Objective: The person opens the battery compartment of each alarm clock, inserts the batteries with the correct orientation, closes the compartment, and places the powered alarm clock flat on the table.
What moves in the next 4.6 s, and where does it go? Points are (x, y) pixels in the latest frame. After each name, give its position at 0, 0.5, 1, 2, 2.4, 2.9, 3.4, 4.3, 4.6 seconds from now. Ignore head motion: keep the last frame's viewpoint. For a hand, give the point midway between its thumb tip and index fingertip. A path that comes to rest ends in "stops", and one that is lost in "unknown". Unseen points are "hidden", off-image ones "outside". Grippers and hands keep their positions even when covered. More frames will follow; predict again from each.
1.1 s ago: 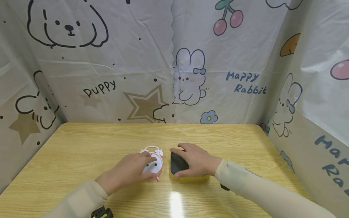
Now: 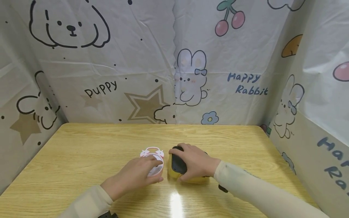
yellow rectangular alarm clock: (188, 165) (186, 160) (189, 159) (193, 159) (197, 159) (201, 159) (202, 159) (202, 162) (202, 162)
left hand: (160, 168) (160, 168) (161, 168) (162, 170) (164, 169) (169, 169) (170, 171) stops
right hand: (169, 163) (172, 157) (180, 155) (187, 154) (192, 155) (197, 154) (197, 150) (182, 156) (183, 160)

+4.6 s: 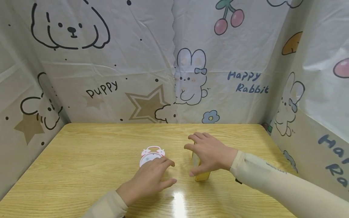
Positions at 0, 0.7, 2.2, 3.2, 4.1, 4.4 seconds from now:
yellow rectangular alarm clock: (202, 160) (202, 160) (197, 163) (196, 166) stops
left hand: (171, 171) (171, 171) (170, 173) (171, 171) (178, 162) (179, 163)
right hand: (183, 158) (193, 160) (197, 157) (197, 161) (197, 165) (198, 165)

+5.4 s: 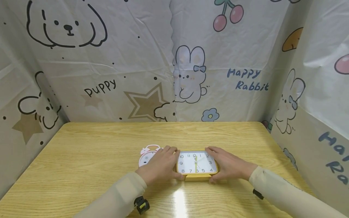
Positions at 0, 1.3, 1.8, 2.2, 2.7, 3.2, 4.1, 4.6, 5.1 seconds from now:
left hand: (178, 162) (178, 160) (172, 159) (165, 158) (160, 158) (158, 158) (158, 161) (158, 161) (159, 158)
right hand: (202, 161) (197, 156) (192, 159) (187, 160) (180, 163) (175, 164) (172, 164) stops

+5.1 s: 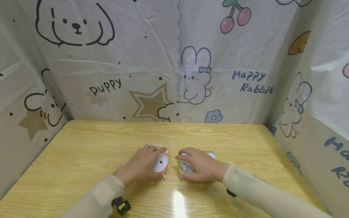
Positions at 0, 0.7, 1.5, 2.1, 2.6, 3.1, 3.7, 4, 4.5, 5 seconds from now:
pink round alarm clock: (156, 163) (157, 162) (155, 161) (153, 161) (151, 161) stops
left hand: (163, 158) (162, 156) (157, 155) (154, 155) (150, 155) (148, 155) (150, 157) (152, 159) stops

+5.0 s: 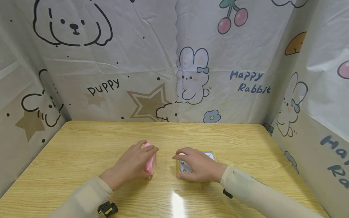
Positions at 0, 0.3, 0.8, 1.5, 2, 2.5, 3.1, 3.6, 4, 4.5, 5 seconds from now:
pink round alarm clock: (148, 161) (150, 161) (153, 162) (154, 163) (153, 163) (152, 164) (152, 164) (152, 165) (152, 165) (155, 166) (157, 165)
right hand: (171, 164) (171, 164) (170, 164) (166, 162) (161, 163) (158, 162) (155, 163) (154, 163) (154, 164) (155, 165) (158, 166)

